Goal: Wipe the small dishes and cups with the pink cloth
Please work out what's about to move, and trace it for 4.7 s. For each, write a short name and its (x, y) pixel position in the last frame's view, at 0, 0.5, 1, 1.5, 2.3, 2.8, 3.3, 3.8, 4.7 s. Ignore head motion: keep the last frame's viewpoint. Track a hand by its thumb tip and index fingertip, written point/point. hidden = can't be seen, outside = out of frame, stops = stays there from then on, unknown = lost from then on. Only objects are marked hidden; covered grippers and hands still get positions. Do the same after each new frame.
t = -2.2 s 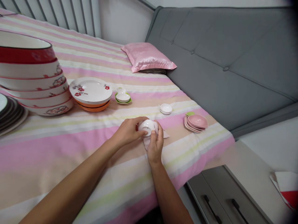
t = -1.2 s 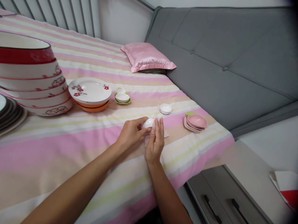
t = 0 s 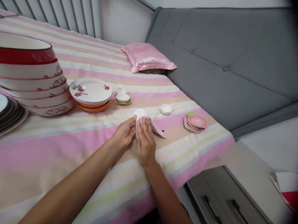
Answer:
small white dish: (141, 116) (141, 119) (139, 125) (144, 125) (143, 127) (139, 129) (143, 121) (144, 128) (140, 120)
pink cloth: (154, 128) (156, 132) (156, 132) (147, 137) (146, 138) (146, 136) (147, 136) (147, 141) (145, 138)
left hand: (137, 117)/(139, 118) (142, 117)/(142, 115) (144, 124)/(146, 121) (147, 126)/(150, 124) (146, 121)/(148, 124) (141, 118)/(143, 124) (146, 124)/(149, 118) (145, 126)/(150, 124) (144, 122)/(145, 118)
right hand: (138, 135)/(138, 121) (141, 135)/(148, 120) (143, 135)/(147, 120) (151, 131)/(154, 120) (152, 133)/(154, 120) (145, 134)/(149, 120) (149, 133)/(155, 120) (153, 134)/(154, 121) (147, 133)/(150, 120)

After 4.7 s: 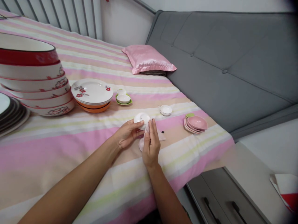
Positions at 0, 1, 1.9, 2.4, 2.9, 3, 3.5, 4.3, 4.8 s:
small white dish: (142, 121) (142, 132) (139, 131) (137, 138) (137, 134) (138, 134) (150, 128) (139, 123) (138, 126)
pink cloth: (146, 139) (147, 141) (146, 139) (148, 139) (146, 135) (146, 135) (147, 141) (149, 127) (151, 127)
left hand: (145, 123)/(146, 119) (143, 131)/(146, 126) (146, 127)/(146, 127) (143, 125)/(143, 129) (142, 120)/(138, 125) (143, 121)/(137, 126) (152, 128)/(148, 123) (137, 115)/(144, 116) (139, 116)/(147, 119)
right hand: (148, 134)/(151, 121) (149, 134)/(150, 123) (147, 137)/(148, 123) (148, 136)/(144, 124) (142, 134)/(143, 127) (141, 135)/(143, 129) (153, 130)/(155, 127) (137, 137)/(136, 124) (135, 138)/(142, 123)

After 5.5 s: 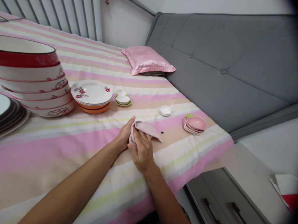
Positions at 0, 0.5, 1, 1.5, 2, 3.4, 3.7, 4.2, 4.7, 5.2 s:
small white dish: (136, 126) (136, 124) (136, 129) (136, 125) (136, 127) (142, 131) (145, 131) (146, 132) (144, 132) (147, 131)
pink cloth: (147, 129) (149, 129) (147, 128) (145, 129) (150, 130) (146, 136) (146, 141) (146, 138) stops
left hand: (136, 117)/(146, 122) (132, 114)/(142, 118) (137, 116)/(146, 118) (135, 115)/(146, 121) (133, 114)/(144, 119) (149, 130)/(150, 122) (153, 135)/(153, 126) (143, 135)/(149, 132) (136, 134)/(138, 135) (138, 132)/(143, 131)
right hand: (130, 143)/(133, 126) (136, 140)/(136, 127) (133, 141)/(137, 125) (134, 143)/(131, 130) (143, 136)/(141, 127) (150, 133)/(149, 128) (151, 134)/(150, 129) (154, 135)/(153, 129) (149, 136)/(144, 131) (152, 135)/(151, 126)

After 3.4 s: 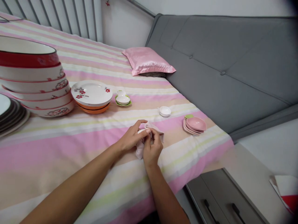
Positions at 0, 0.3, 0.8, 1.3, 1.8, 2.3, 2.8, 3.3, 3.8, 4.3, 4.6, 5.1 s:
small white dish: (142, 132) (145, 132) (146, 132) (144, 132) (147, 131) (151, 127) (150, 131) (148, 132) (153, 130) (155, 129) (150, 130) (148, 131)
pink cloth: (146, 137) (145, 142) (146, 139) (144, 138) (145, 139) (147, 138) (147, 140) (147, 138) (148, 141) (154, 136) (148, 140) (145, 141)
left hand: (149, 130)/(150, 123) (153, 135)/(153, 127) (143, 136)/(149, 133) (136, 135)/(138, 136) (138, 132)/(143, 132) (145, 128)/(150, 128) (146, 132)/(148, 129) (141, 135)/(141, 135) (147, 131)/(151, 131) (152, 133)/(154, 128) (146, 133)/(146, 129) (140, 133)/(143, 133)
right hand: (149, 134)/(149, 128) (151, 134)/(150, 129) (154, 136)/(153, 130) (149, 137)/(144, 131) (152, 136)/(150, 127) (155, 134)/(153, 130) (156, 135)/(155, 131) (152, 137)/(151, 130) (158, 135)/(157, 130) (157, 135)/(157, 133) (157, 135)/(156, 131) (153, 137)/(154, 129)

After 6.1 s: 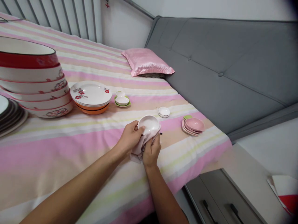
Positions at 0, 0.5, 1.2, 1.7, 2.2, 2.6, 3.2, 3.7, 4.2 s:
small white dish: (149, 125) (148, 125) (146, 132) (142, 134) (148, 131) (143, 133) (146, 130) (147, 132) (138, 135)
pink cloth: (143, 142) (143, 142) (141, 143) (140, 143) (146, 142) (139, 144) (143, 142) (144, 143) (135, 147)
left hand: (147, 127)/(147, 127) (145, 129)/(146, 127) (134, 135)/(137, 139) (135, 135)/(136, 136) (143, 135)/(139, 138) (133, 135)/(131, 137) (141, 132)/(135, 135) (142, 135)/(138, 140) (129, 135)/(129, 136)
right hand: (150, 137)/(151, 130) (150, 136)/(150, 132) (148, 137)/(149, 133) (146, 138)/(143, 135) (154, 134)/(151, 133) (147, 137)/(145, 133) (152, 134)/(150, 132) (153, 135)/(151, 133) (144, 139)/(140, 135)

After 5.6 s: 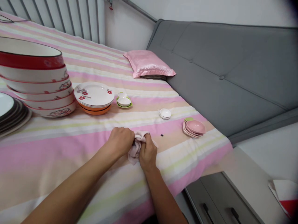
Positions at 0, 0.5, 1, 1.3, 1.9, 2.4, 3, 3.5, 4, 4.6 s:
small white dish: (139, 137) (148, 134) (140, 136) (145, 133) (148, 136) (146, 135) (138, 123) (137, 119) (137, 127) (138, 129)
pink cloth: (137, 148) (147, 145) (138, 147) (140, 146) (148, 148) (147, 149) (145, 143) (145, 143) (137, 147) (140, 137)
left hand: (132, 137)/(129, 139) (144, 140)/(140, 142) (132, 138)/(131, 141) (137, 136)/(136, 136) (148, 147)/(155, 127) (150, 153)/(155, 129) (145, 131)/(138, 113) (133, 112)/(140, 115) (134, 114)/(141, 128) (140, 117)/(146, 128)
right hand: (144, 140)/(141, 136) (156, 136)/(154, 135) (146, 139)/(142, 136) (149, 138)/(146, 134) (155, 136)/(152, 131) (152, 135)/(148, 131) (153, 134)/(155, 132) (154, 135)/(156, 132) (144, 141)/(140, 130) (136, 142)/(139, 127)

